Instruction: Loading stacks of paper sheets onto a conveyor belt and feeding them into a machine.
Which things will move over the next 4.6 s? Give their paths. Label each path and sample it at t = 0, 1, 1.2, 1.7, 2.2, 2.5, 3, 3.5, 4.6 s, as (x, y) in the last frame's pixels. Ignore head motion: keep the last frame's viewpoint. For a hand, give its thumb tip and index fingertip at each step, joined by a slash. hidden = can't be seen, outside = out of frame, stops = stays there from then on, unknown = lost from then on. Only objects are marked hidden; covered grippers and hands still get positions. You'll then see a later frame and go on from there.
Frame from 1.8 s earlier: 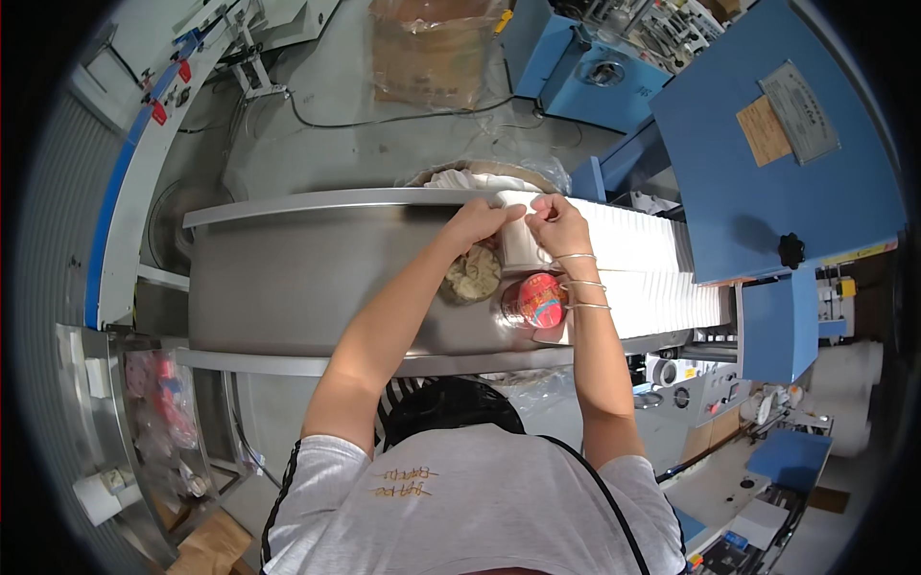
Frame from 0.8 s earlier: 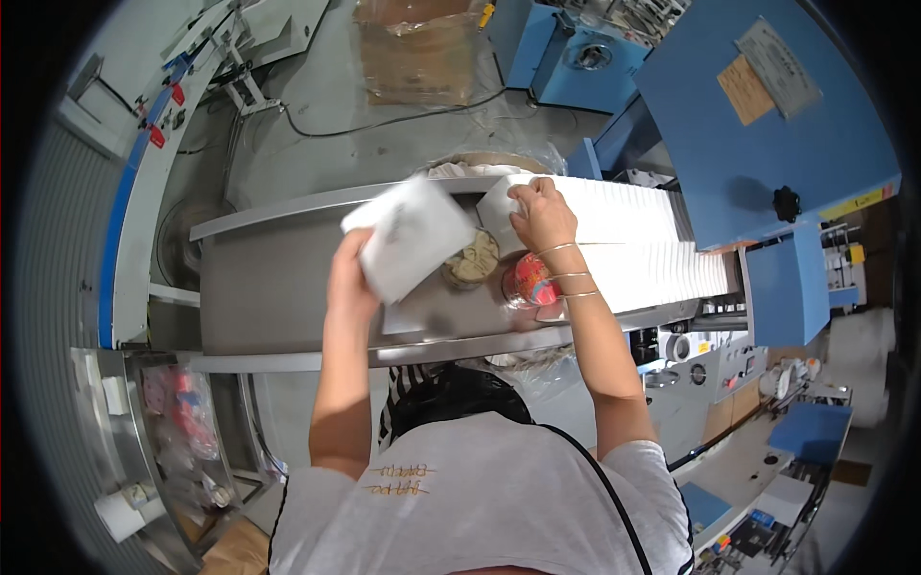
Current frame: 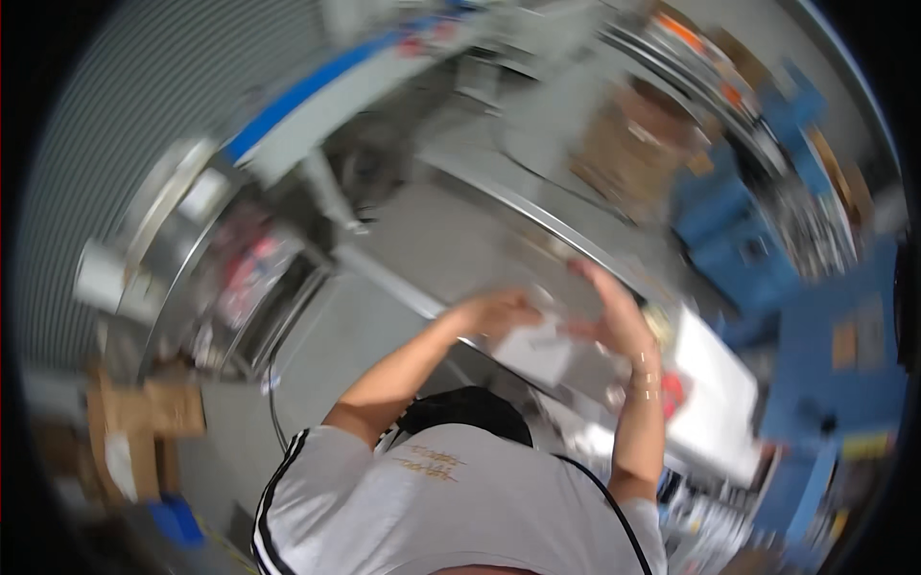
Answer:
small stack of white printed napkins: (535, 345) (219, 227) (212, 213) (203, 205) (203, 204) (213, 208) (208, 205) (200, 207) (212, 194)
left hand: (537, 316)/(530, 322) (206, 235)/(205, 233) (198, 225)/(198, 224) (175, 219)/(192, 222) (196, 207)/(194, 208) (202, 213)/(206, 213) (201, 214)/(201, 212) (193, 222)/(189, 222) (214, 197)/(200, 187)
right hand: (565, 327)/(576, 267) (219, 199)/(229, 202) (214, 187)/(221, 192) (206, 182)/(214, 186) (210, 183)/(215, 185) (218, 183)/(223, 191) (216, 190)/(215, 191) (212, 188)/(203, 188) (226, 184)/(214, 187)

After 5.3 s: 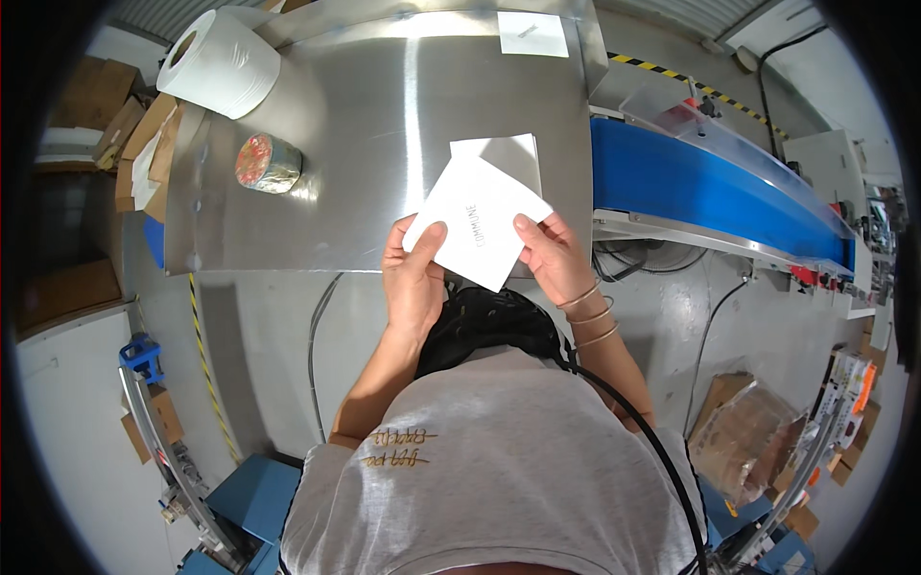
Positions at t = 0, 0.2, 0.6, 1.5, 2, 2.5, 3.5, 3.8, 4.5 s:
small stack of white printed napkins: (476, 221) (483, 223) (482, 242) (496, 172) (492, 173) hidden hidden hidden hidden
thick stack of white napkins: (504, 155) (504, 155) (504, 155) (498, 178) (495, 188) (482, 181) (504, 187) (503, 189) (511, 184)
left hand: (433, 226)/(429, 215) (425, 228)/(426, 207) (442, 235)/(448, 227) (465, 168)/(462, 172) (471, 181)/(459, 183) (468, 204)/(448, 149) (479, 210)/(469, 164) (477, 211)/(475, 164) (494, 219)/(449, 137)
right hand: (522, 219)/(509, 199) (523, 217)/(516, 196) (518, 236)/(511, 224) (522, 166)/(528, 159) (512, 174)/(530, 174) (510, 197)/(513, 164) (521, 211)/(531, 156) (522, 227)/(533, 146) (517, 225)/(545, 126)

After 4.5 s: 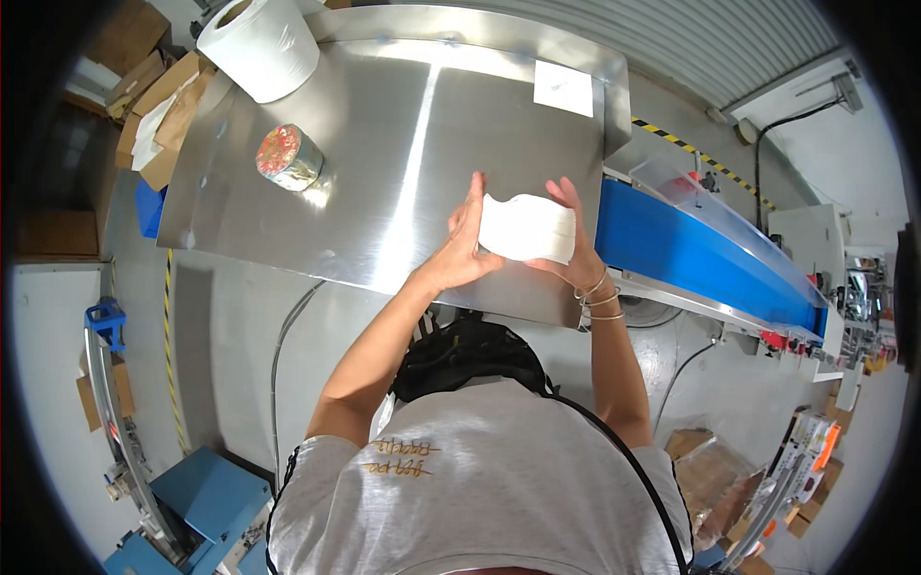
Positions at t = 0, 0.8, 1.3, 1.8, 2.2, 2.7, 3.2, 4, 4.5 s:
thick stack of white napkins: (527, 229) (516, 207) (492, 172) (517, 181) (506, 172) (485, 154) (480, 157) (465, 190) (471, 206)
left hand: (501, 258)/(475, 173) (486, 196)/(493, 176) (444, 161)/(472, 164) (485, 145)/(496, 158) (467, 168)/(488, 163) (431, 160)/(467, 144) (432, 168)/(465, 146) (417, 196)/(465, 151) (423, 206)/(465, 167)
right hand: (522, 267)/(565, 179) (545, 191)/(542, 184) (577, 132)/(524, 154) (549, 173)/(531, 163) (593, 152)/(560, 142) (574, 178)/(537, 148) (545, 185)/(536, 146) (510, 250)/(508, 171) (514, 248)/(530, 180)

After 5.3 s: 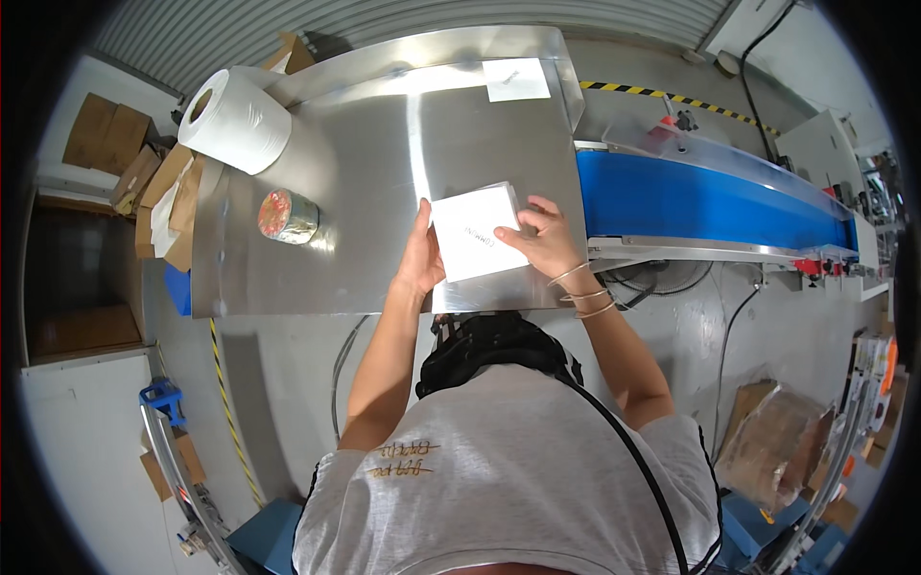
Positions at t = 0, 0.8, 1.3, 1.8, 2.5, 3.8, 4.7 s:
small stack of white printed napkins: (478, 231) (523, 240) (507, 269) (507, 269) (507, 269) (415, 284) (451, 333)
thick stack of white napkins: (479, 230) (424, 189) (527, 197) (547, 190) (642, 186) (789, 232) (789, 232)
left hand: (447, 208)/(467, 211) (415, 202)/(415, 184) (465, 237)/(476, 218) (473, 205)/(473, 182) (473, 224)/(475, 210) (424, 300)/(421, 281) (438, 280)/(451, 264)
right hand: (502, 231)/(513, 228) (544, 238)/(554, 227) (572, 174)/(523, 205) (554, 202)/(539, 183) (654, 182)/(665, 175) (477, 279)/(465, 248) (526, 227)/(496, 218)

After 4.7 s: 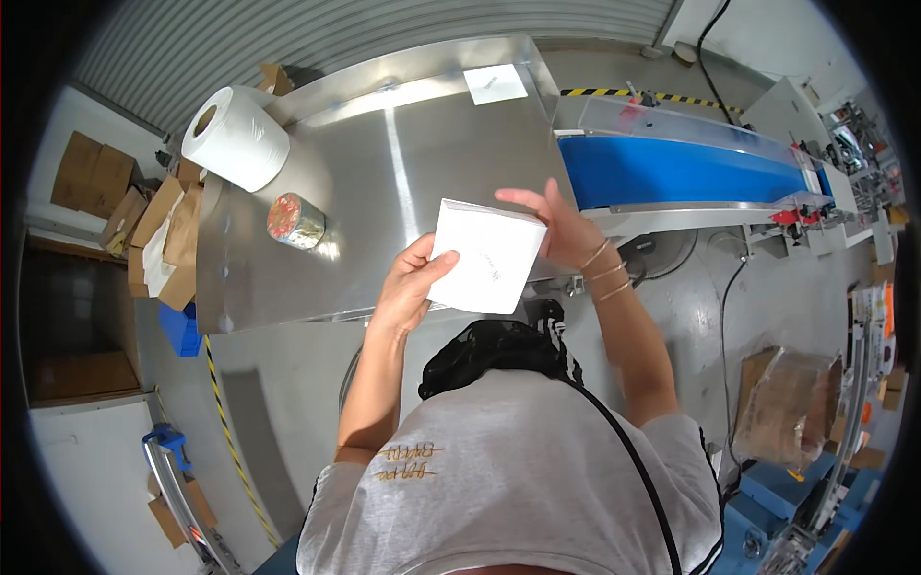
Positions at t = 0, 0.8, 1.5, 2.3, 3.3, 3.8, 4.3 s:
small stack of white printed napkins: (485, 257) (689, 151) (669, 156) (789, 182) hidden hidden hidden
left hand: (452, 252)/(462, 238) (596, 181)/(588, 173) (549, 214)/(546, 212) (681, 433)/(676, 430) outside outside outside
right hand: (526, 197)/(497, 195) (645, 189)/(630, 182) (672, 158)/(673, 157) (581, 307)/(582, 306) (515, 477)/(516, 476) (532, 524)/(531, 521) (595, 574)/(591, 573)

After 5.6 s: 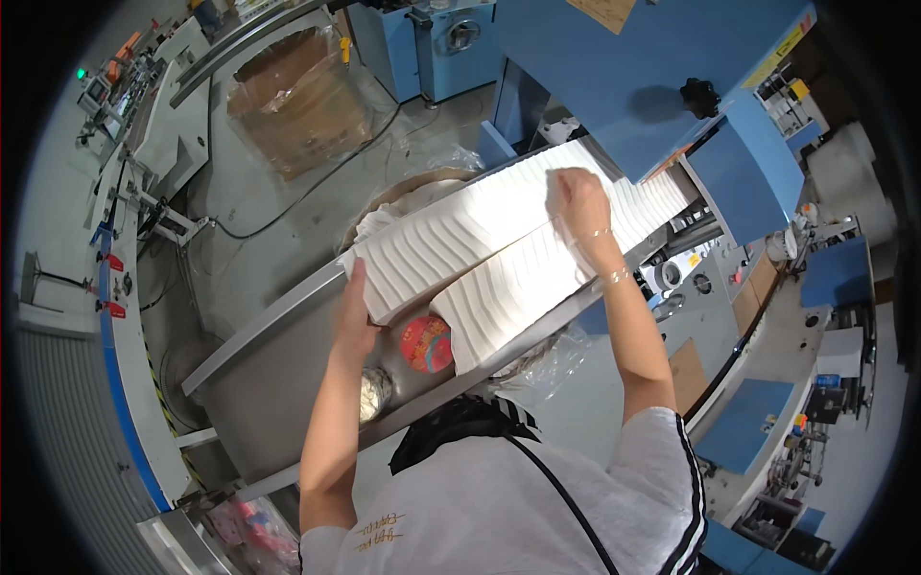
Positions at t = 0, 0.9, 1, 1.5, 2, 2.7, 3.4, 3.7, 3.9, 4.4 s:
long row of folded white napkins: (460, 233) (460, 226) (461, 226) (464, 231) (401, 261) (281, 353) (308, 325) (293, 334) (304, 326) (303, 346)
tin can with pale yellow contents: (373, 392) (373, 392) (373, 392) (373, 392) (373, 392) (373, 392) (358, 378) (368, 300) (485, 192) (526, 214)
left hand: (361, 264)/(380, 265) (396, 272)/(383, 260) (396, 272)/(382, 261) (395, 267)/(385, 258) (340, 292)/(337, 278) (233, 382)/(234, 363) (233, 372)/(240, 360) (229, 383)/(235, 370) stops
right hand: (558, 182)/(557, 180) (568, 154)/(570, 151) (566, 157)/(568, 155) (545, 174)/(567, 174) (477, 196)/(502, 193) (345, 296)/(385, 282) (352, 397)/(361, 354) (375, 325)/(395, 257) (470, 211)/(503, 171) (392, 266)/(434, 253)

